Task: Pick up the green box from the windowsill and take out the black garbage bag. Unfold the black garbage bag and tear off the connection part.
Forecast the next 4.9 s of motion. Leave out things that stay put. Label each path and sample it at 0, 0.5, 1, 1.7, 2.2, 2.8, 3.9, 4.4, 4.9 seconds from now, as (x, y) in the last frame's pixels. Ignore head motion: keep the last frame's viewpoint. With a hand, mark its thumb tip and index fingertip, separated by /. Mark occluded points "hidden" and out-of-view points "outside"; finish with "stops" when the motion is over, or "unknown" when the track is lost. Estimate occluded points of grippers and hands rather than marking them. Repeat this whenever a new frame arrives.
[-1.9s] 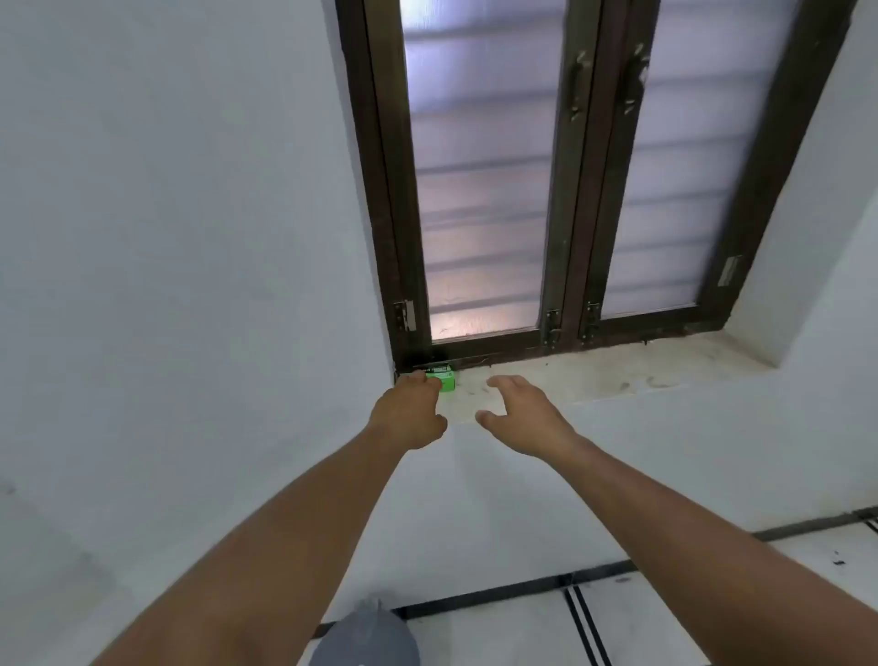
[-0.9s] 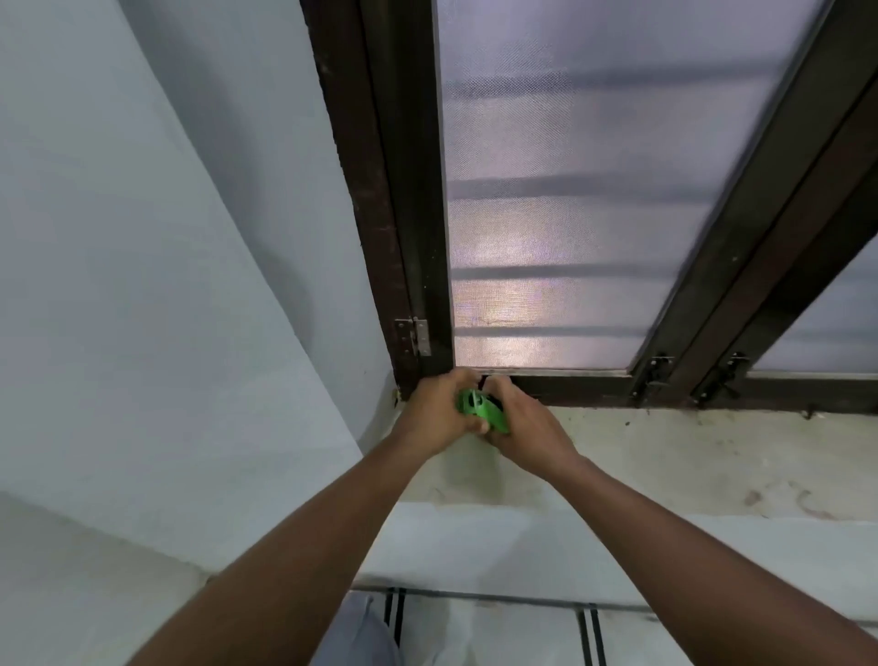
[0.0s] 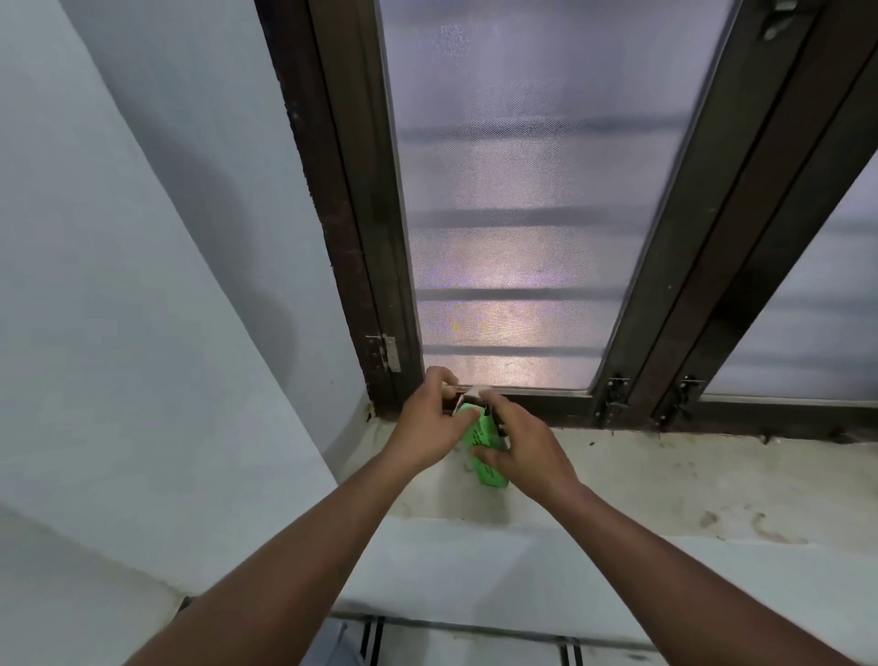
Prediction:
green garbage bag box: (483, 442) (466, 446) (470, 411) (448, 393) (392, 446) stops
roll of black garbage bags: hidden (476, 404) (490, 404) (508, 423) (511, 431) (507, 432) (491, 444) (509, 446) (526, 443)
left hand: (474, 409)/(462, 389) (480, 425)/(466, 402) (497, 436)/(483, 384) (468, 414)/(495, 380) (499, 439)/(498, 410) (516, 424)/(513, 439) (503, 417)/(508, 426) (508, 428)/(521, 425) (516, 429)/(525, 434)
right hand: (472, 452)/(477, 392) (486, 413)/(486, 417) (491, 418)/(487, 424) (517, 432)/(514, 418) (548, 447)/(527, 434) (526, 424)/(534, 404) (540, 436)/(520, 418) (514, 433)/(523, 419) (540, 439)/(524, 420)

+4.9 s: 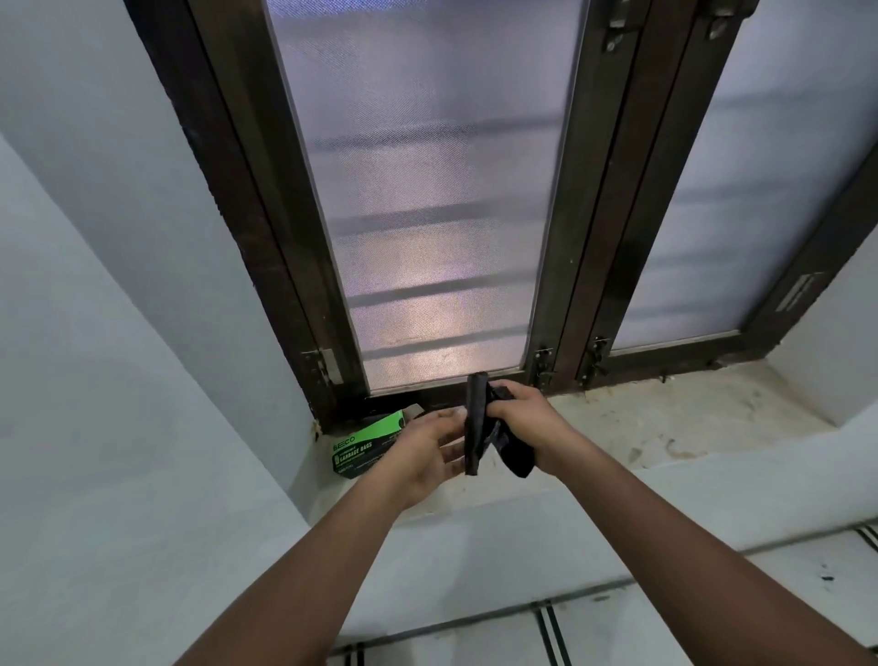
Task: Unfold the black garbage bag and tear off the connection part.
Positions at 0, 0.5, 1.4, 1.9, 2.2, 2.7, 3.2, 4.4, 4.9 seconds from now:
roll of black garbage bags: (477, 423) (476, 435) (446, 422) (441, 417) (432, 415) (413, 412) (409, 412) (425, 421) (439, 420)
left hand: (467, 411)/(474, 416) (461, 413)/(474, 414) (444, 402)/(452, 404) (460, 403)/(446, 409) (444, 399)/(443, 396) (416, 396)/(416, 391) (426, 386)/(411, 390) (416, 387)/(418, 390) (448, 385)/(443, 392)
right hand: (489, 416)/(472, 402) (472, 399)/(478, 412) (473, 399)/(470, 397) (474, 400)/(476, 399) (479, 401)/(486, 396) (489, 387)/(481, 384) (529, 411)/(515, 389) (491, 408)/(509, 401) (489, 410)/(488, 405)

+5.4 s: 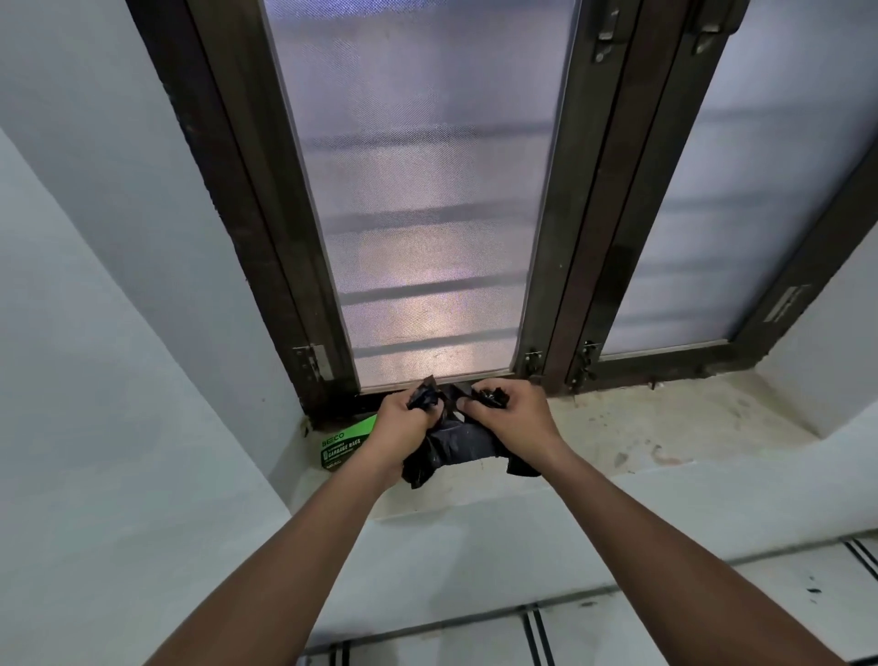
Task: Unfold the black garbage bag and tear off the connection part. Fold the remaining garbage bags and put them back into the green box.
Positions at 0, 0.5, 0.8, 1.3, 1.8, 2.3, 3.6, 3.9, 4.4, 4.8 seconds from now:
roll of black garbage bags: (429, 430) (426, 427) (417, 431) (419, 459) (451, 420) (456, 419) (449, 419) (459, 411) (476, 454) (471, 438)
single black garbage bag: hidden (519, 428) (536, 419) (532, 441) (507, 426) (520, 434) (569, 436) stops
left hand: (441, 407)/(449, 406) (424, 399)/(428, 391) (423, 397)/(428, 396) (469, 410)/(455, 443) (447, 381)/(456, 393) (475, 384)/(476, 397) (435, 398)/(432, 407) (449, 394)/(440, 404) (440, 404)/(451, 409) (455, 384)/(416, 358)
right hand: (458, 402)/(462, 400) (510, 396)/(515, 396) (534, 402)/(536, 400) (513, 376)/(508, 391) (505, 361)/(499, 382) (477, 373)/(478, 397) (499, 428)/(489, 417) (473, 412)/(470, 408) (467, 397)/(489, 379) (481, 406)/(480, 382)

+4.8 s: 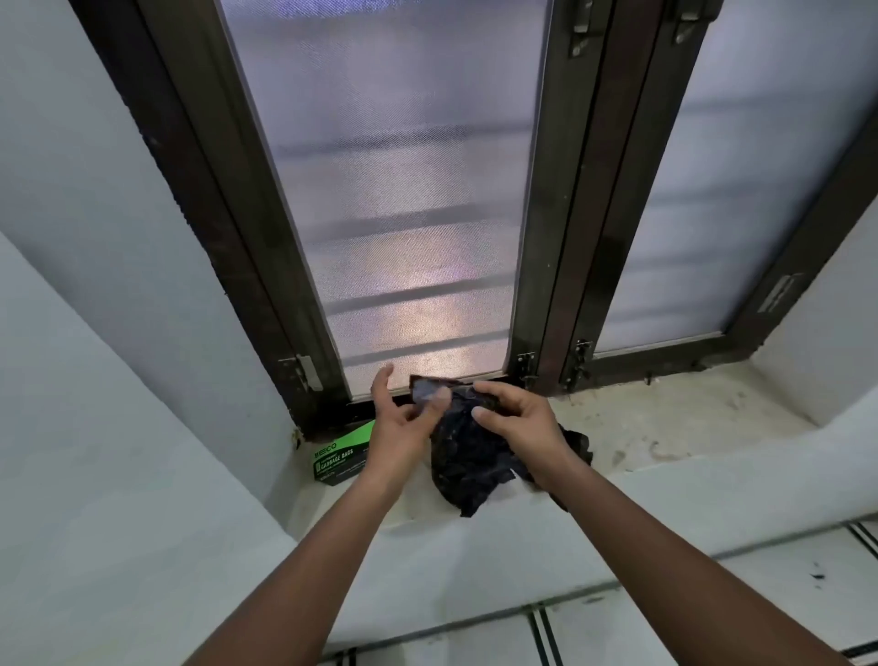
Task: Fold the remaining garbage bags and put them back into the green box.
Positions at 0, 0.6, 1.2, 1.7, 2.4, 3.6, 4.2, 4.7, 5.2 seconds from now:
green garbage bag box: (346, 455) (346, 455) (346, 455) (346, 455) (346, 455) (346, 455) (346, 455) (369, 435) (361, 422)
roll of black garbage bags: (464, 445) (455, 422) (448, 421) (459, 422) (454, 412) (428, 410) (416, 413) (397, 431) (398, 412)
left hand: (444, 391)/(405, 365) (442, 381)/(443, 387) (445, 388)/(442, 385) (414, 409)/(436, 397) (424, 418)/(435, 402) (398, 421)/(414, 403) (391, 419)/(396, 411) (362, 474)/(374, 419) (377, 453)/(371, 410)
right hand: (472, 412)/(471, 387) (473, 385)/(477, 392) (466, 403)/(454, 392) (473, 405)/(460, 398) (477, 424)/(463, 393) (460, 415)/(449, 409) (445, 410)/(433, 398) (426, 423)/(405, 419) (422, 401)/(399, 399)

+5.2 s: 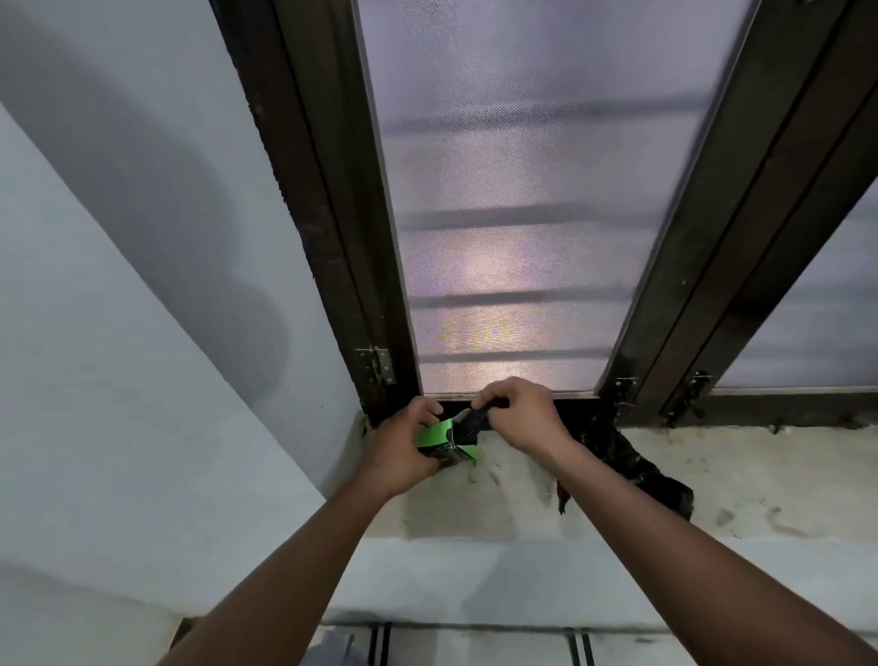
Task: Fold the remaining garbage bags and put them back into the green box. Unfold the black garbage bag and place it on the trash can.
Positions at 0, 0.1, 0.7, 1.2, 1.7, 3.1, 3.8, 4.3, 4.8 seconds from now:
green garbage bag box: (439, 444) (441, 444) (426, 459) (436, 448) (443, 441) (409, 461) stops
single black garbage bag: (628, 467) (628, 467) (628, 467) (628, 467) (628, 467) (625, 482) (609, 592) (520, 633) outside
left hand: (444, 463)/(444, 415) (443, 462)/(443, 412) (448, 447)/(437, 414) (426, 435)/(423, 427) (450, 453)/(433, 416) (487, 471)/(495, 450) (567, 438)/(545, 448) (516, 664)/(506, 639) outside
right hand: (500, 415)/(475, 408) (490, 411)/(476, 396) (443, 423)/(438, 422) (454, 417)/(452, 405) (429, 421)/(435, 409) (583, 483)/(565, 456) (564, 512)/(570, 508) outside outside

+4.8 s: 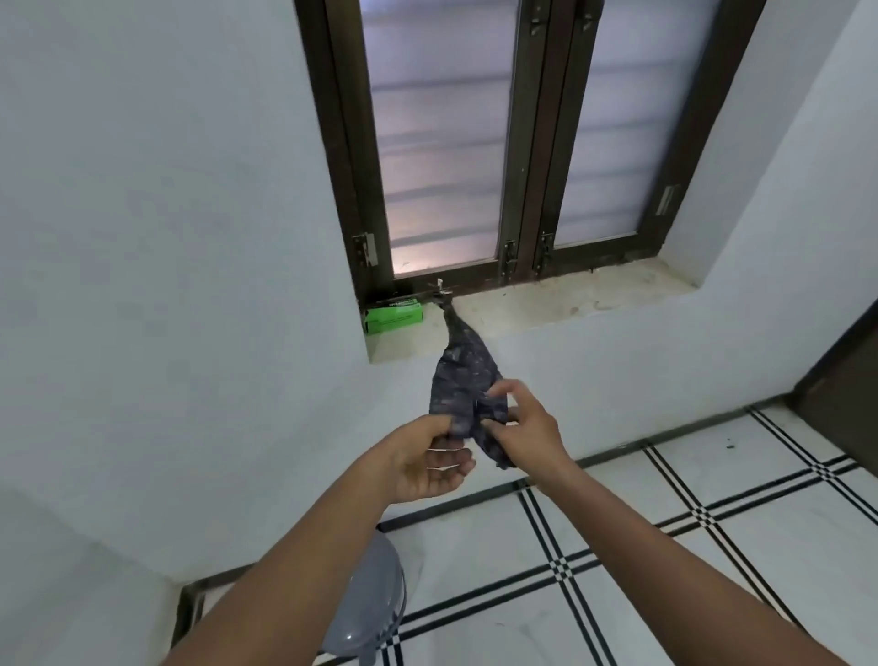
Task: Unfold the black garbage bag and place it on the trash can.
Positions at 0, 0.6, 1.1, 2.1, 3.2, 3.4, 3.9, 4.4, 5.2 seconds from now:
single black garbage bag: (468, 384) outside outside outside outside outside outside outside outside
left hand: (465, 436)/(465, 448) (413, 625)/(414, 645) outside outside outside outside outside outside/(209, 632) outside/(229, 615)
right hand: (486, 421)/(487, 397) (443, 639)/(442, 604) outside outside outside outside (395, 623)/(381, 619) outside outside

